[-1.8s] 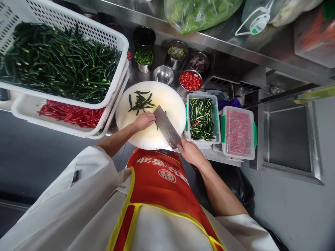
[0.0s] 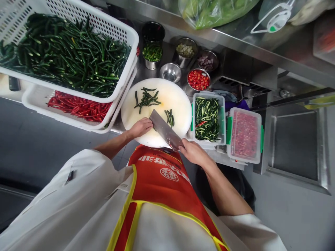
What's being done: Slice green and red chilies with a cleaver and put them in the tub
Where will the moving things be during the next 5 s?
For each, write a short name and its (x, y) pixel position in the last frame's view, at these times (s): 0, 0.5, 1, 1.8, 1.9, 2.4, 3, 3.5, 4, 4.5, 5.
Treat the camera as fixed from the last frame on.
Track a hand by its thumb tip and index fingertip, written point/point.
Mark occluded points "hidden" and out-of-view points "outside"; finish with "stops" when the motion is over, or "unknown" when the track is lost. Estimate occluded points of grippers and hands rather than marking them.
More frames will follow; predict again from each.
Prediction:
steel cleaver: (166, 130) (163, 130) (167, 130) (168, 124) (169, 125) (163, 134) (170, 129) (171, 133) (166, 134) (159, 128) (167, 131)
green chili: hidden (140, 109) (151, 127) (152, 128) (152, 128) hidden hidden hidden hidden hidden hidden
green chili: hidden hidden hidden hidden hidden hidden (138, 105) (135, 112) (154, 130) (153, 129) hidden
left hand: (152, 127)/(153, 128) (142, 112)/(141, 112) (150, 126)/(152, 128) (149, 120)/(149, 121) (146, 116)/(148, 117) (148, 120)/(149, 123) (141, 107)/(141, 105) (131, 113)/(134, 113) (153, 129)/(154, 130) (152, 130)/(153, 130) (142, 111)/(143, 113)

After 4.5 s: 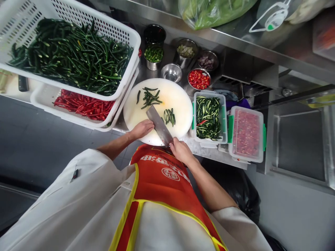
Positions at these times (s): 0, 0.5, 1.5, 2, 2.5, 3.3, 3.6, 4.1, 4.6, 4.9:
steel cleaver: (160, 126) (168, 129) (169, 129) (161, 130) (159, 131) (163, 130) (163, 130) (161, 125) (163, 137) (172, 127)
green chili: hidden (146, 107) (152, 127) (152, 127) hidden hidden hidden hidden hidden hidden
short green chili: (138, 97) (138, 97) (138, 97) (138, 97) (138, 94) (152, 127) (153, 128) (152, 126) hidden hidden
green chili: hidden hidden hidden hidden hidden hidden hidden hidden (155, 104) (151, 121)
left hand: (154, 128)/(155, 129) (144, 110)/(145, 112) (152, 127)/(152, 128) (151, 128)/(152, 129) (138, 102)/(143, 100) (150, 129)/(152, 129) (151, 129)/(152, 129) (150, 128)/(151, 128) (151, 104)/(152, 104) (150, 119)/(151, 121)
right hand: (172, 144)/(174, 144) (178, 148)/(180, 149) (178, 147)/(180, 147) (173, 146)/(174, 146) (172, 147)/(173, 148) (177, 146)/(177, 146) (178, 146)/(179, 146) (174, 139)/(175, 140) (178, 152)/(178, 153) (181, 145)/(181, 146)

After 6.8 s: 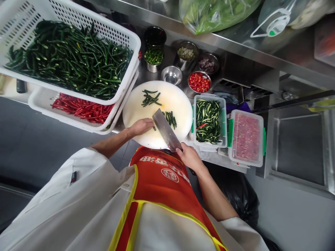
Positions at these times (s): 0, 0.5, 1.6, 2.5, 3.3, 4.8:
steel cleaver: (167, 131) (165, 130) (169, 129) (162, 124) (173, 132) (157, 128)
green chili: hidden hidden hidden hidden (154, 100) (152, 131)
left hand: (153, 127)/(155, 127) (154, 127)/(155, 128) (157, 130)/(158, 130) (156, 128)/(157, 129) (157, 102)/(158, 100) (152, 130)/(153, 131)
right hand: (178, 149)/(179, 150) (175, 145)/(176, 146) (179, 148)/(180, 150) (173, 140)/(174, 141) (181, 150)/(181, 152) (171, 145)/(172, 146)

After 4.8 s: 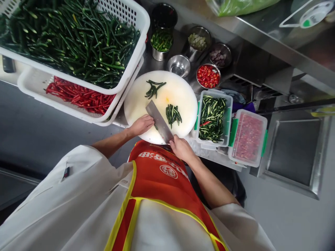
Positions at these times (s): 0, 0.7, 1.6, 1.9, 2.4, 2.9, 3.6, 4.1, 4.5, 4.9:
steel cleaver: (160, 123) (166, 134) (171, 130) (162, 121) (171, 135) (177, 131) (170, 130) (162, 121) (168, 132) (177, 124)
green chili: hidden (157, 94) (158, 124) (157, 123) hidden hidden hidden hidden hidden hidden
green chili: hidden hidden hidden hidden (152, 93) (153, 113) (159, 126) (158, 126) hidden hidden
green chili: hidden hidden hidden hidden hidden (161, 90) (161, 90) (161, 90) (162, 85) (158, 104)
left hand: (154, 124)/(155, 125) (158, 92)/(159, 93) (155, 125)/(157, 126) (156, 126)/(157, 127) (151, 97)/(151, 98) (147, 113)/(149, 113) (158, 125)/(157, 126) (157, 126)/(158, 127) (160, 90)/(160, 90) (152, 105)/(155, 105)
right hand: (173, 141)/(175, 142) (179, 150)/(179, 151) (184, 147)/(185, 148) (174, 139)/(175, 141) (181, 150)/(181, 151) (180, 148)/(183, 152) (182, 147)/(183, 148) (173, 140)/(174, 142) (181, 150)/(181, 151) (185, 144)/(185, 146)

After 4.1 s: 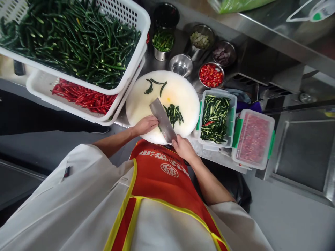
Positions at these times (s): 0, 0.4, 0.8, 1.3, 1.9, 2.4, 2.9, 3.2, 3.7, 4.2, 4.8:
steel cleaver: (163, 121) (169, 132) (178, 124) (177, 124) (173, 129) (171, 116) (173, 126) (175, 122) (172, 125) (171, 122) (176, 125)
green chili: (162, 89) (163, 85) (160, 104) (158, 110) (161, 123) (161, 121) hidden hidden hidden hidden hidden
green chili: (158, 82) (158, 82) (158, 82) (158, 82) (158, 82) (158, 82) (163, 85) (161, 121) (161, 122) (160, 118) hidden
curved green chili: (149, 90) (149, 90) (149, 90) (149, 90) (149, 90) (149, 90) (149, 90) (149, 90) (149, 90) (149, 91) (142, 107)
left hand: (158, 126)/(159, 127) (161, 90)/(161, 90) (153, 105)/(156, 105) (154, 108)/(155, 109) (161, 123)/(163, 125) (162, 116)/(162, 117) (163, 87)/(163, 87) (161, 122)/(162, 122) (160, 120)/(161, 121) (153, 95)/(155, 97) (140, 107)/(143, 107)
right hand: (174, 140)/(175, 142) (182, 150)/(182, 151) (186, 144)/(186, 146) (185, 143)/(186, 146) (185, 148)/(186, 150) (178, 135)/(179, 137) (181, 146)/(180, 148) (181, 142)/(182, 144) (182, 144)/(183, 145) (177, 143)/(178, 145) (182, 145)/(182, 146)

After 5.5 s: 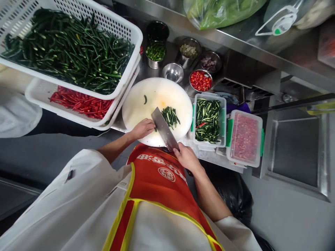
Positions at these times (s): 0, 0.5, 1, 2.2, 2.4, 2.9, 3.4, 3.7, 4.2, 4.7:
steel cleaver: (165, 130) (161, 128) (157, 124) (160, 134) (160, 133) (164, 131) (163, 116) (172, 126) (171, 125) (167, 129)
small curved green chili: (145, 100) (145, 100) (145, 100) (145, 101) (146, 104) (154, 126) (154, 126) hidden hidden hidden
left hand: (155, 130)/(156, 129) (155, 129)/(155, 129) (150, 123)/(152, 123) (144, 100)/(149, 99) (143, 104)/(146, 105) (153, 126)/(154, 128) (154, 124)/(155, 125) (157, 108)/(157, 109) (116, 91)/(116, 74) (111, 76)/(109, 68)
right hand: (175, 149)/(176, 149) (173, 147)/(174, 148) (169, 143)/(168, 143) (174, 152)/(174, 153) (173, 151)/(172, 151) (175, 149)/(176, 149) (170, 134)/(169, 135) (175, 144)/(174, 146) (176, 141)/(176, 143) (173, 145)/(173, 147)

